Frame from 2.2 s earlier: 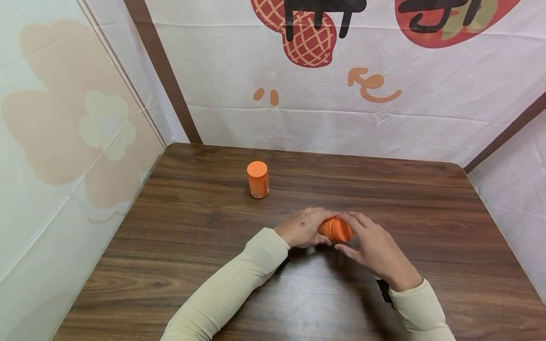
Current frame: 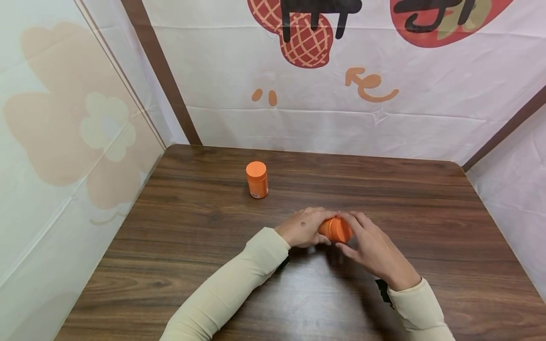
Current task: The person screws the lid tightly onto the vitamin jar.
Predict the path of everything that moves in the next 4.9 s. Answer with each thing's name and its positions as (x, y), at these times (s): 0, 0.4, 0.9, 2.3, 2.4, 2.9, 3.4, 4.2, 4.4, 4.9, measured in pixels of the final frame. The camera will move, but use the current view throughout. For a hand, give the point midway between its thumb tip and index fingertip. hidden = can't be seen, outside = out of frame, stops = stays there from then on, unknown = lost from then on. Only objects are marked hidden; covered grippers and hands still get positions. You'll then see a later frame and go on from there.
orange jar lid: (342, 229) (342, 229) (342, 230) (342, 230) (341, 230) (340, 230) (341, 227) (339, 226) (339, 225) (333, 216)

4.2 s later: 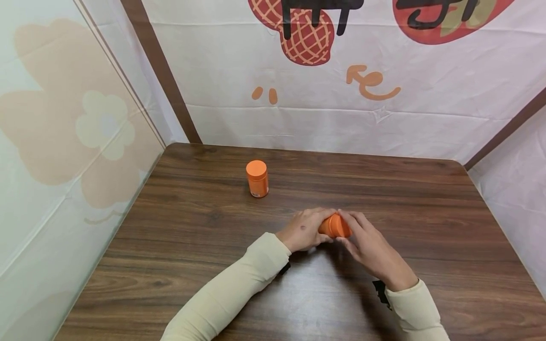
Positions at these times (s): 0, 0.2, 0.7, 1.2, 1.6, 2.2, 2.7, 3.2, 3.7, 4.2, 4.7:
orange vitamin jar: (333, 225) (332, 225) (330, 220) (332, 218) (335, 216) (341, 206) (343, 198) (345, 193) stops
orange jar lid: (340, 225) (340, 224) (334, 216) (335, 212) (337, 209) (344, 198) (347, 189) (348, 184) stops
left hand: (325, 225) (324, 227) (321, 223) (319, 220) (320, 216) (325, 212) (329, 205) (329, 202) stops
right hand: (327, 224) (329, 224) (327, 227) (328, 223) (330, 222) (336, 213) (338, 203) (340, 199) stops

